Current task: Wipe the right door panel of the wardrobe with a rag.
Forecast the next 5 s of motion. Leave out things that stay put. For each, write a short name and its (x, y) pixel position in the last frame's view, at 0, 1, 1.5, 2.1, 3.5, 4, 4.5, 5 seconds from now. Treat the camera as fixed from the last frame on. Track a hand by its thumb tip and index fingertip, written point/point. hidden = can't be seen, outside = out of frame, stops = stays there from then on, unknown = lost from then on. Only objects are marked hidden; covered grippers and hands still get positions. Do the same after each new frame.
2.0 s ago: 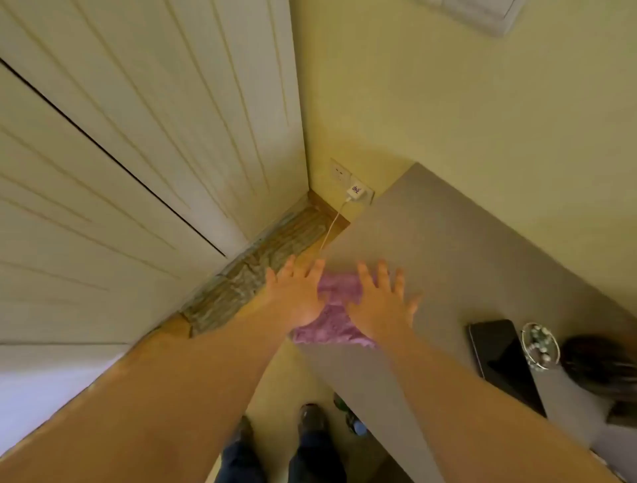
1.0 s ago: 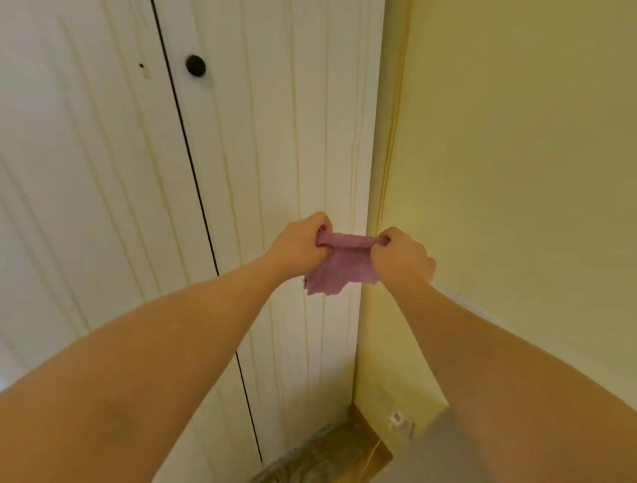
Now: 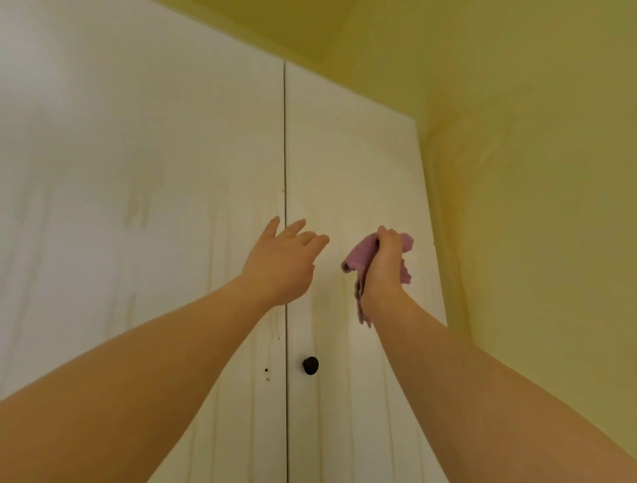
purple and gray rag: (376, 269) (319, 193) (337, 214) (335, 206) (361, 224) (384, 234) (432, 251) (432, 251)
left hand: (312, 254)/(327, 224) (266, 184)/(266, 163) (251, 211)/(264, 201) (295, 199)/(289, 186) (339, 215)/(334, 193) (350, 212)/(349, 185) (382, 223)/(382, 199) (391, 224)/(387, 200)
right hand: (377, 226)/(377, 240) (300, 188)/(289, 173) (324, 206)/(316, 192) (310, 203)/(303, 172) (337, 219)/(330, 196) (364, 224)/(365, 201) (417, 236)/(425, 223) (431, 232)/(431, 225)

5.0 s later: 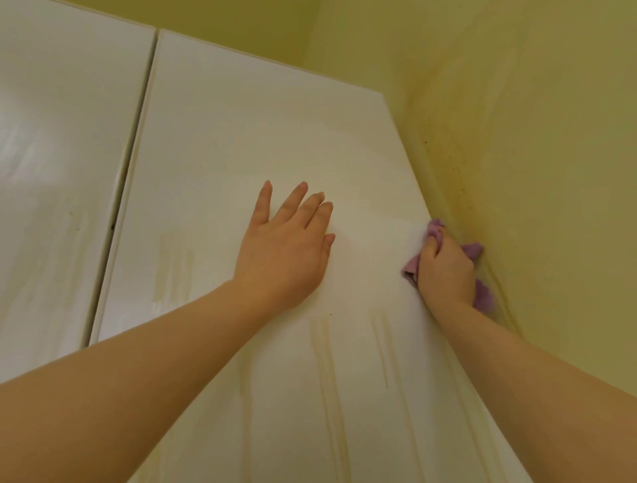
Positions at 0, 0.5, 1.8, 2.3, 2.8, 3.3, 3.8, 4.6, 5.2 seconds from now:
purple and gray rag: (447, 267) (440, 248) (400, 250) (274, 225) (226, 263) (246, 236) (222, 300) (239, 329) (239, 362)
left hand: (336, 221)/(331, 183) (297, 212)/(288, 178) (246, 226)/(242, 177) (158, 243)/(163, 211) (105, 280)/(110, 246) (113, 299)/(110, 252) (119, 346)/(106, 274) (111, 383)/(110, 303) (78, 396)/(106, 315)
right hand: (435, 234)/(435, 225) (429, 212)/(426, 215) (366, 219)/(374, 201) (215, 200)/(210, 179) (158, 267)/(140, 241) (190, 232)/(167, 208) (174, 333)/(140, 298) (178, 371)/(151, 339) (186, 411)/(146, 396)

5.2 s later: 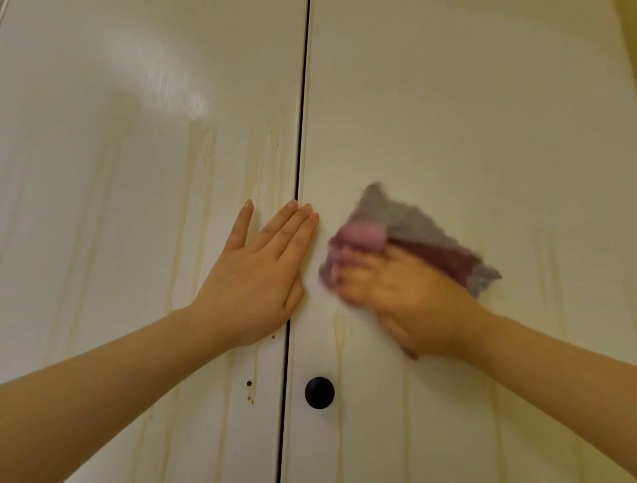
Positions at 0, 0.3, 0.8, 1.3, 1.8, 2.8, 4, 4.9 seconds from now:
purple and gray rag: (402, 259) (392, 281) (413, 259) (415, 293) (504, 240) (578, 268) outside (492, 263)
left hand: (296, 263)/(303, 213) (294, 268)/(302, 217) (287, 279)/(301, 234) (307, 272)/(321, 226) (362, 258)/(369, 216) (395, 268)/(395, 221) (470, 284)/(469, 230) (397, 259)/(401, 203)
right hand: (363, 286)/(332, 273) (360, 320)/(321, 305) (369, 275)/(332, 262) (378, 298)/(357, 307) (460, 251)/(427, 228) (528, 272)/(495, 236) (616, 286)/(589, 248) (430, 304)/(404, 267)

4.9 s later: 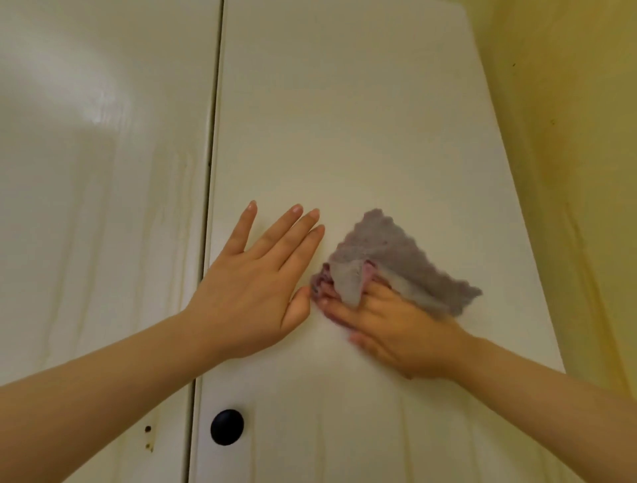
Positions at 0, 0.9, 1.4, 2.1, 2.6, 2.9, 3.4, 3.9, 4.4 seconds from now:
purple and gray rag: (392, 277) (325, 269) (307, 436) (315, 473) (329, 480) (364, 457) outside outside outside
left hand: (307, 278)/(311, 224) (180, 357)/(202, 291) (205, 434)/(223, 358) (216, 472)/(218, 369) (229, 464)/(235, 374) (258, 456)/(253, 369) (269, 431)/(255, 361) (361, 481)/(351, 396) outside/(373, 401)
right hand: (340, 320)/(318, 285) (281, 263)/(272, 218) (269, 440)/(253, 374) (276, 476)/(270, 407) (278, 480)/(279, 406) (322, 443)/(323, 378) outside/(366, 412) outside/(409, 465) (455, 477)/(440, 406)

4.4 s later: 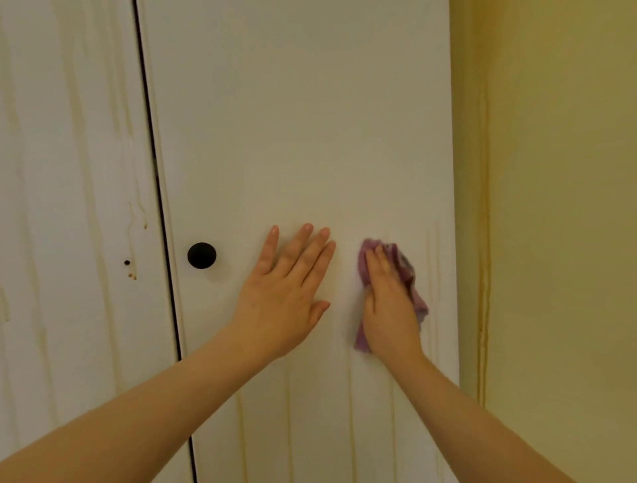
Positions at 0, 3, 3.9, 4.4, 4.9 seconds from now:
purple and gray rag: (390, 291) (408, 355) (324, 373) (274, 366) (273, 313)
left hand: (325, 295)/(319, 241) (306, 349)/(308, 293) (222, 427)/(213, 310) (211, 447)/(196, 330) (209, 445)/(191, 329)
right hand: (373, 283)/(367, 243) (395, 344)/(395, 302) (291, 398)/(273, 360) (248, 370)/(228, 338) (243, 318)/(227, 281)

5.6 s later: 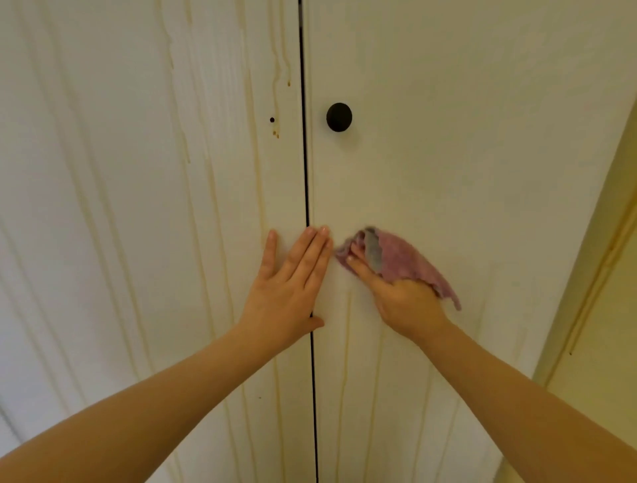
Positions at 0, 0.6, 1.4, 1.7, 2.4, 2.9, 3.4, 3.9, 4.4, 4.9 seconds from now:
purple and gray rag: (394, 265) (388, 303) (430, 321) (465, 288) (498, 295) (520, 299) (530, 325) (559, 301) (554, 321) (514, 365)
left hand: (308, 325)/(319, 233) (306, 333)/(317, 251) (335, 323)/(354, 257) (384, 307)/(382, 254) (429, 308)/(433, 259) (429, 300)/(455, 261) (431, 291)/(446, 251) (433, 297)/(449, 259) (441, 308)/(453, 269) (414, 307)/(428, 270)
right hand: (373, 270)/(348, 242) (369, 316)/(344, 298) (418, 329)/(395, 295) (434, 293)/(425, 253) (478, 294)/(477, 257) (490, 300)/(492, 262) (513, 328)/(514, 291) (543, 296)/(545, 262) (538, 293)/(535, 298) (516, 340)/(525, 309)

